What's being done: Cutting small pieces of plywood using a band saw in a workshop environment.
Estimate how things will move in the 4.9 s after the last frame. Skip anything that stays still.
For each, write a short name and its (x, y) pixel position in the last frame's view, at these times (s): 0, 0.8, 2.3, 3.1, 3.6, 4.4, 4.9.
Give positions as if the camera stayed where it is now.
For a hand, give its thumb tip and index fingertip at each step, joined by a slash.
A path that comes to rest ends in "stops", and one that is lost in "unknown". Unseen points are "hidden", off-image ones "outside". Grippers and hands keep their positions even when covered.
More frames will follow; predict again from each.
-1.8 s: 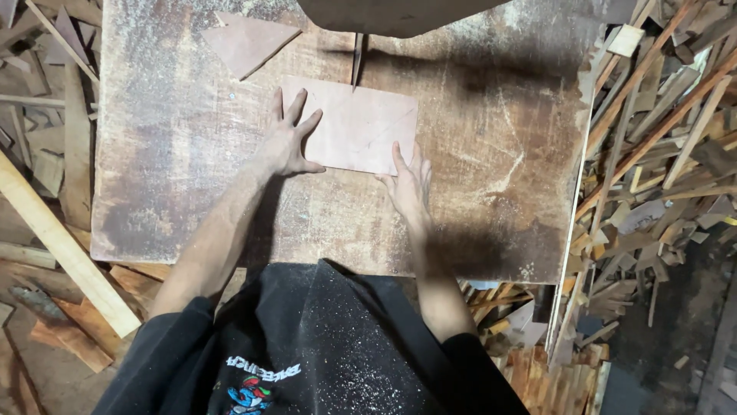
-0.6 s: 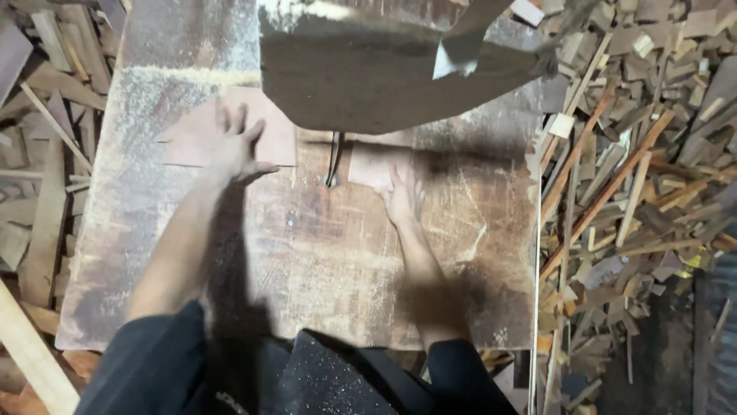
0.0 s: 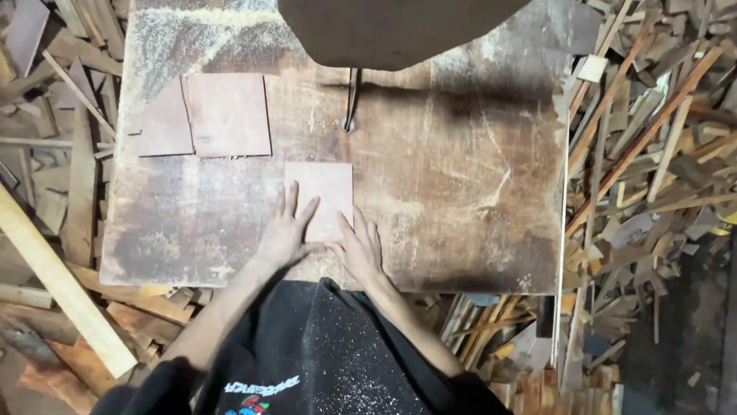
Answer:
small pinkish plywood piece: (319, 202) (318, 155) (332, 201) (362, 168) (363, 155) (364, 136) (347, 190)
left hand: (323, 252)/(314, 195) (316, 201)/(311, 152) (286, 217)/(308, 194) (333, 199)/(332, 174) (336, 185)/(335, 163) (341, 170)/(337, 148) (309, 204)/(313, 185)
right hand: (327, 246)/(340, 212) (331, 202)/(339, 172) (348, 253)/(360, 220) (369, 209)/(382, 180) (373, 194)/(382, 167) (377, 173)/(384, 145) (376, 227)/(384, 195)

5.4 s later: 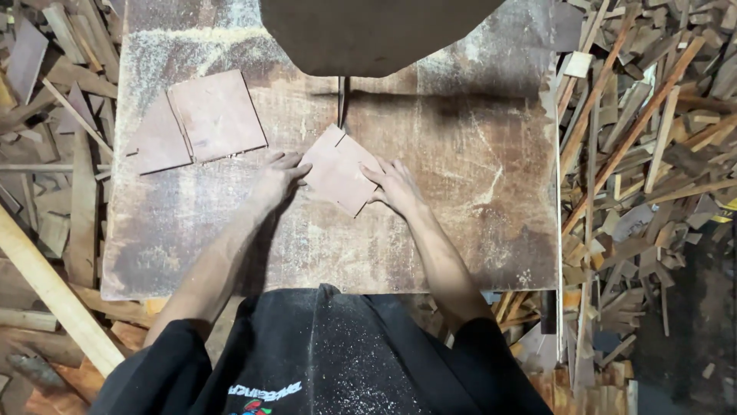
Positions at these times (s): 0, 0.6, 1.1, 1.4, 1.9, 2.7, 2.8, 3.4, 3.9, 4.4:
small pinkish plywood piece: (342, 171) (341, 155) (340, 147) (338, 139) (336, 146) (333, 135) (333, 136) (333, 171) (335, 153) (334, 137)
left hand: (303, 181)/(308, 166) (306, 169)/(309, 148) (305, 164)/(306, 139) (303, 156)/(305, 136) (300, 153)/(305, 137) (294, 142)/(301, 127) (292, 138)/(300, 125) (293, 180)/(298, 162) (292, 158)/(300, 144) (292, 137)/(302, 126)
right hand: (366, 201)/(358, 165) (367, 187)/(358, 151) (362, 176)/(355, 142) (359, 149)/(359, 133) (359, 174)/(355, 143) (358, 168)/(352, 132) (354, 159)/(357, 128) (357, 206)/(353, 171) (355, 174)/(357, 148) (357, 168)/(354, 134)

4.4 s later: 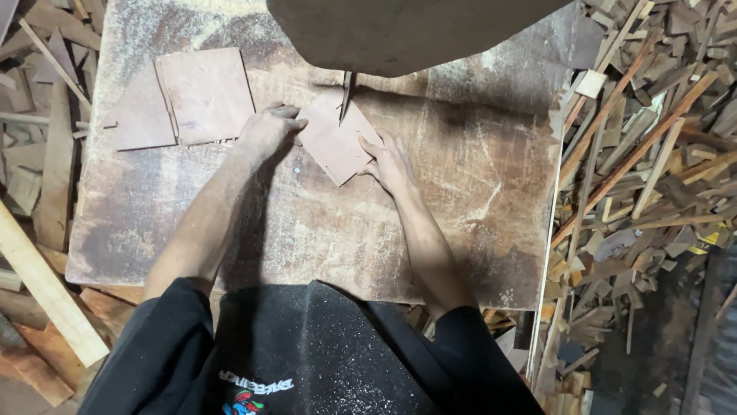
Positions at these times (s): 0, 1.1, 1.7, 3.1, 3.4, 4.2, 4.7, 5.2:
small pinkish plywood piece: (337, 138) (345, 122) (364, 225) outside hidden hidden hidden hidden
square pinkish plywood piece: (206, 97) (206, 97) (206, 97) (206, 97) (206, 97) (177, 145) (284, 298) (295, 251)
triangular plywood piece: hidden hidden (315, 192) hidden hidden (89, 159) stops
left hand: (292, 134)/(304, 123) (297, 107)/(302, 96) (285, 209)/(293, 187) (362, 341)/(377, 313) (213, 240)/(173, 219) (203, 201)/(161, 148) (265, 334)/(253, 275) (287, 299)/(273, 240)
right hand: (359, 174)/(359, 138) (366, 142)/(369, 114) (371, 251)/(378, 230) outside (411, 395)/(410, 392) (300, 312)/(310, 289) (300, 337)/(312, 289) (304, 297)/(315, 257)

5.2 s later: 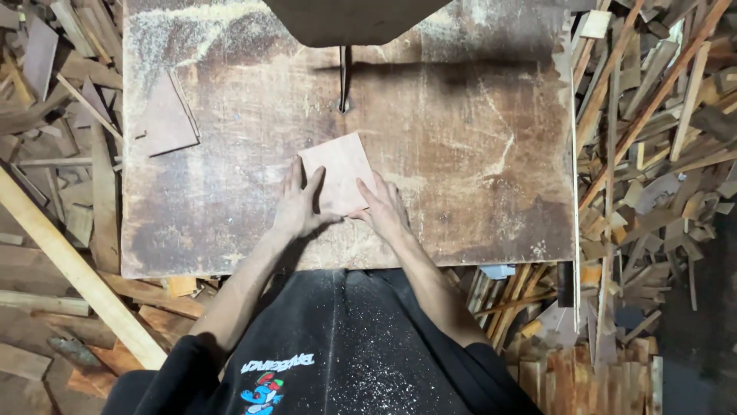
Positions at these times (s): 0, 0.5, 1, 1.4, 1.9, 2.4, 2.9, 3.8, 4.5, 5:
square pinkish plywood piece: (339, 175) (316, 147) (316, 136) (314, 128) (317, 105) (329, 188) (346, 183) (366, 129) (366, 110) (358, 188)
left hand: (337, 216)/(318, 165) (317, 195)/(303, 143) (316, 184)/(302, 133) (316, 178)/(302, 127) (316, 153)/(302, 101) (314, 229)/(315, 184) (338, 228)/(321, 175) (347, 165)/(340, 136) (345, 146)/(341, 122) (323, 203)/(327, 184)
right hand: (351, 220)/(356, 181) (332, 192)/(334, 163) (333, 181)/(334, 153) (339, 175)/(334, 148) (330, 140)/(337, 119) (341, 231)/(343, 211) (363, 221)/(371, 179) (378, 167)/(384, 134) (376, 130)/(397, 110) (369, 230)/(380, 202)

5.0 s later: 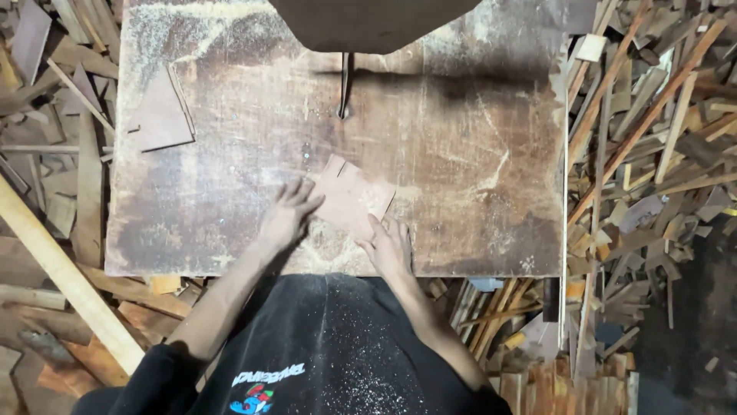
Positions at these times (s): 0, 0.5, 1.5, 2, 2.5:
square pinkish plywood piece: (351, 198) (334, 190) (344, 168) (339, 139) (339, 118)
left hand: (316, 212)/(320, 193) (315, 237)/(310, 230) (319, 191)/(321, 152) (312, 167)/(317, 134) (311, 148)/(315, 116)
right hand: (361, 240)/(372, 212) (363, 206)/(374, 173) (364, 212)/(355, 170) (359, 189)/(354, 150) (360, 171)/(356, 135)

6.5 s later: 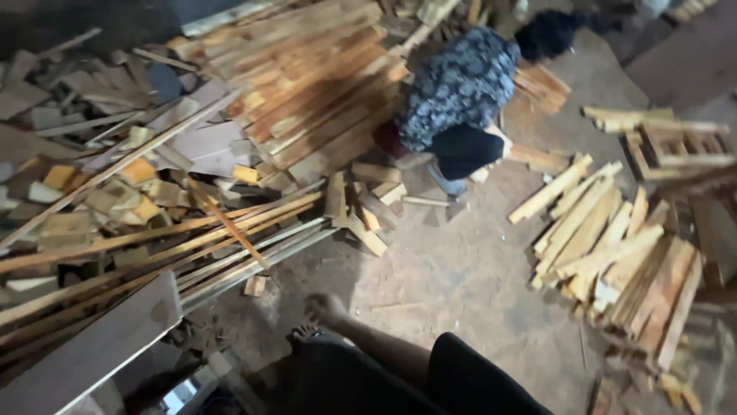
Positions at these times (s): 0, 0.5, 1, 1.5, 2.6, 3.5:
long plywood strip: (86, 349) (86, 349) (86, 349) (46, 304) (182, 324) outside
right hand: (309, 303)/(305, 299) (321, 321)/(325, 316) (276, 322)/(277, 321) (233, 231)/(234, 243) unknown

